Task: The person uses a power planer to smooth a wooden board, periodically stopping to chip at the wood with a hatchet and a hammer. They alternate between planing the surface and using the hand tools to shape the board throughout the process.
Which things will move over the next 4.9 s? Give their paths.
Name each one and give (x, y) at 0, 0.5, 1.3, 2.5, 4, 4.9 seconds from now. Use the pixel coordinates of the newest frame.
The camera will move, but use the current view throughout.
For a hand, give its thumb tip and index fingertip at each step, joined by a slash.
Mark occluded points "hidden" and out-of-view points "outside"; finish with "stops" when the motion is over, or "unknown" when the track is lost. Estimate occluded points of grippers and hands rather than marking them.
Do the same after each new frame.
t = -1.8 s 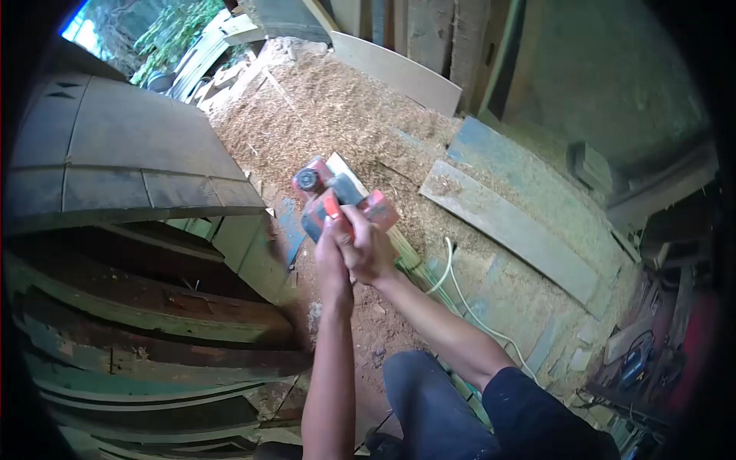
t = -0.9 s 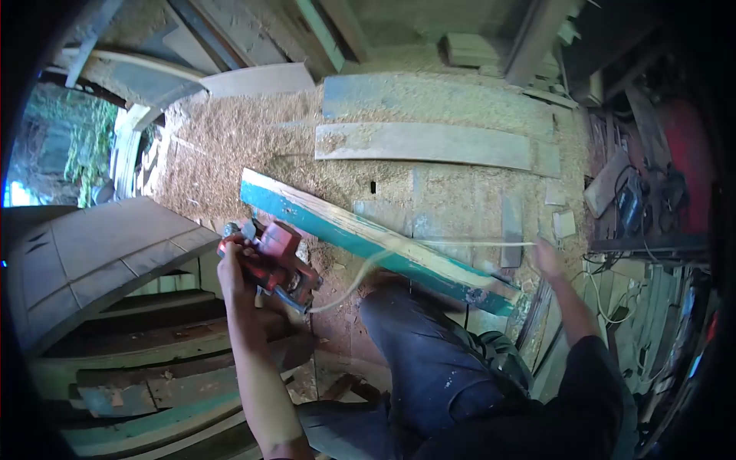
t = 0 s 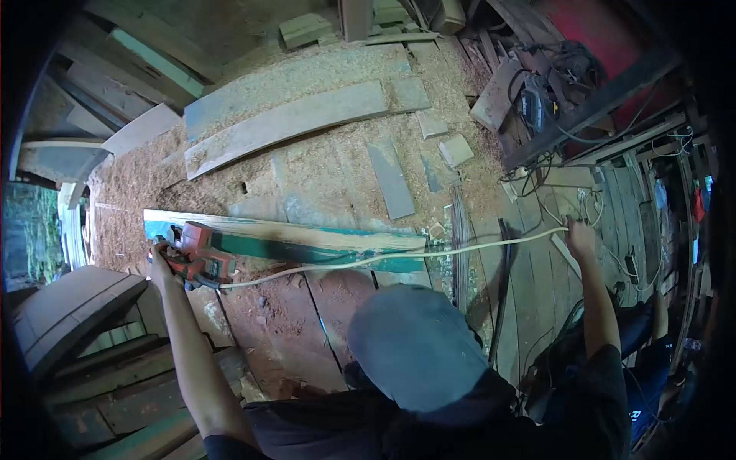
red electric planer: (193, 255) (299, 231) (362, 234) (408, 248) (449, 248) (420, 248)
pale yellow power cord: (403, 255) (453, 277) (482, 254) (446, 304) stops
left hand: (155, 241)/(163, 241) (269, 224)/(267, 217) (372, 232)/(364, 227) (302, 266)/(287, 269) (232, 309)/(227, 303) (227, 302)/(212, 296)
right hand: (565, 220)/(570, 226) (531, 276)/(522, 238) (490, 240)/(495, 241) (427, 270)/(427, 256) (475, 253)/(480, 251) (444, 247)/(457, 249)

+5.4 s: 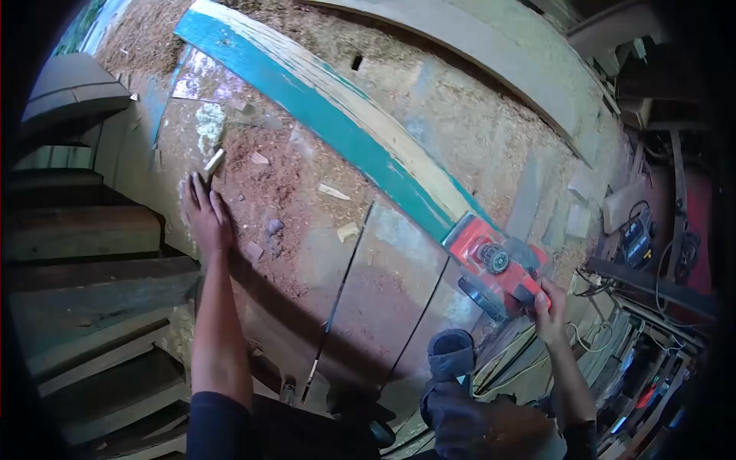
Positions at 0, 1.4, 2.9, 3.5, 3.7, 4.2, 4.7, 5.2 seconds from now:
red electric planer: (497, 268) (326, 118) (177, 29) outside outside hidden hidden hidden
pale yellow power cord: (517, 374) (517, 374) (517, 374) (517, 374) (517, 374) (517, 374) (490, 162) (556, 307)
left hand: (212, 193)/(194, 174) (213, 194)/(193, 174) (215, 196)/(195, 176) (216, 199)/(200, 179) (216, 196)/(200, 176) (286, 93)/(257, 60) (589, 173)/(570, 120) outside/(586, 447)
right hand: (535, 292)/(533, 301) (365, 97)/(382, 129) outside/(192, 4) unknown

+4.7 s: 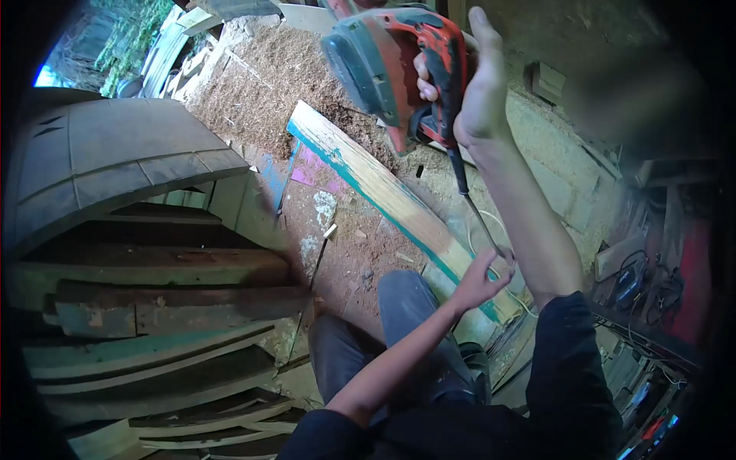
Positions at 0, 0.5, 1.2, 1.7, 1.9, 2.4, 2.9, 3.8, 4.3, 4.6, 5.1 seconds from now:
red electric planer: (397, 71) (593, 302) (552, 370) (518, 352) (510, 349) (513, 346) (512, 345) (490, 316) (469, 291) (446, 273) (413, 243)
pale yellow power cord: (495, 244) (533, 384) (526, 443) (505, 403) stops
left hand: (509, 276)/(508, 251) (514, 454)/(539, 429) outside outside outside (308, 321)/(314, 313) (301, 316)/(307, 307) (331, 268)/(317, 255) stops
right hand: (483, 16)/(414, 37) (638, 304)/(615, 300) (575, 378)/(562, 378) (529, 358)/(525, 358) (523, 356)/(519, 357) (527, 357)/(525, 360) (527, 356)/(527, 361) (511, 326)/(510, 334) (490, 300)/(491, 309) (471, 279)/(473, 291) (438, 239)/(436, 254)

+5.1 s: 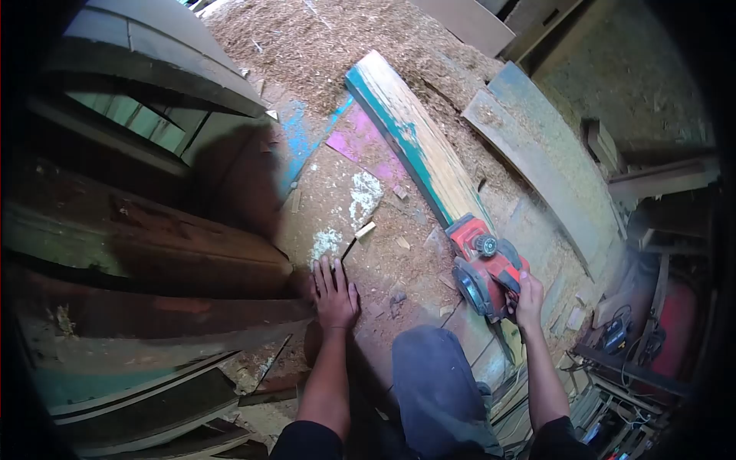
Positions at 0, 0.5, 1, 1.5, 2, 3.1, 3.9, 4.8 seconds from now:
red electric planer: (486, 269) (453, 203) (411, 147) (359, 84) (302, 5) (607, 121) hidden (576, 380)
pale yellow power cord: (504, 439) (504, 439) (504, 439) (504, 439) (504, 439) (504, 439) (560, 377) (509, 402)
left hand: (351, 283)/(335, 259) (351, 285)/(335, 260) (351, 286)/(335, 260) (352, 286)/(336, 261) (353, 287)/(339, 263) (567, 350)/(563, 311) (584, 429)/(587, 412) outside
right hand: (523, 270)/(513, 287) (493, 191)/(484, 216) (448, 119)/(442, 144) (377, 36)/(377, 64) outside (660, 129)/(626, 113) unknown

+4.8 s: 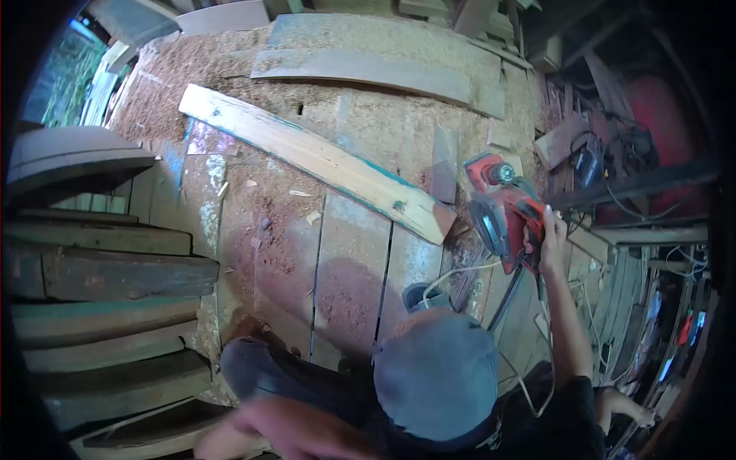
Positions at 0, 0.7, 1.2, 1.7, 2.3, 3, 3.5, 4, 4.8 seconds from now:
red electric planer: (506, 213) (513, 245) (501, 246) (509, 240) (497, 237) (496, 253) (501, 257) (515, 271) (513, 301)
left hand: outside (384, 208)/(383, 177) (373, 229)/(375, 200) (331, 164)/(318, 141) (365, 225)/(369, 198) (352, 223)/(367, 195) (391, 242)/(411, 223) (463, 315)/(461, 271) (383, 290)/(394, 275)
right hand: (549, 204)/(531, 221) (548, 246)/(530, 261) (539, 249)/(521, 264) (548, 242)/(529, 250) (536, 239)/(520, 247) (529, 257)/(515, 261) (515, 265)/(503, 272) (535, 274)/(520, 291) (540, 293)/(519, 300)

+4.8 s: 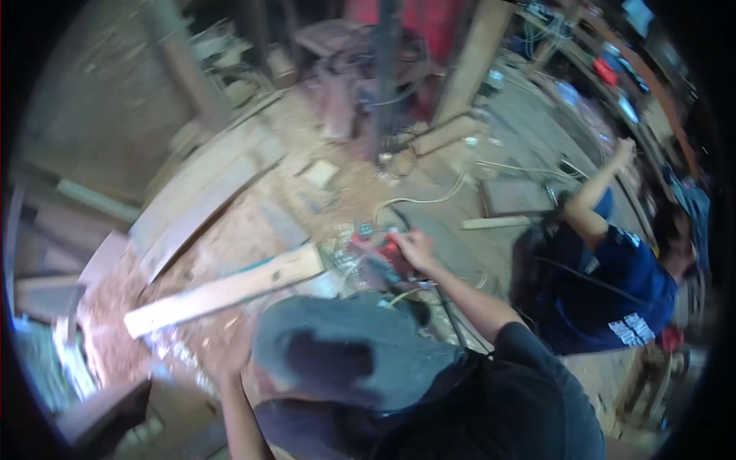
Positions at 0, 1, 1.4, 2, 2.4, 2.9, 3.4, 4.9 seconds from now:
red electric planer: (385, 255) (385, 254) (390, 255) (390, 256) (389, 262) (355, 243) (358, 237) (324, 203)
left hand: (255, 340)/(268, 326) (256, 402)/(260, 401) (254, 399)/(256, 396) (253, 399)/(256, 395) (257, 384)/(258, 378) (353, 328)/(344, 316) (342, 305)/(332, 297) (249, 313)/(246, 305)
right hand: (393, 230)/(394, 248) (382, 240)/(389, 248) (388, 242)/(399, 254) (383, 250)/(393, 251) (392, 252)/(400, 257) (379, 226)/(372, 240) (378, 224)/(375, 238) (292, 251)/(286, 227)

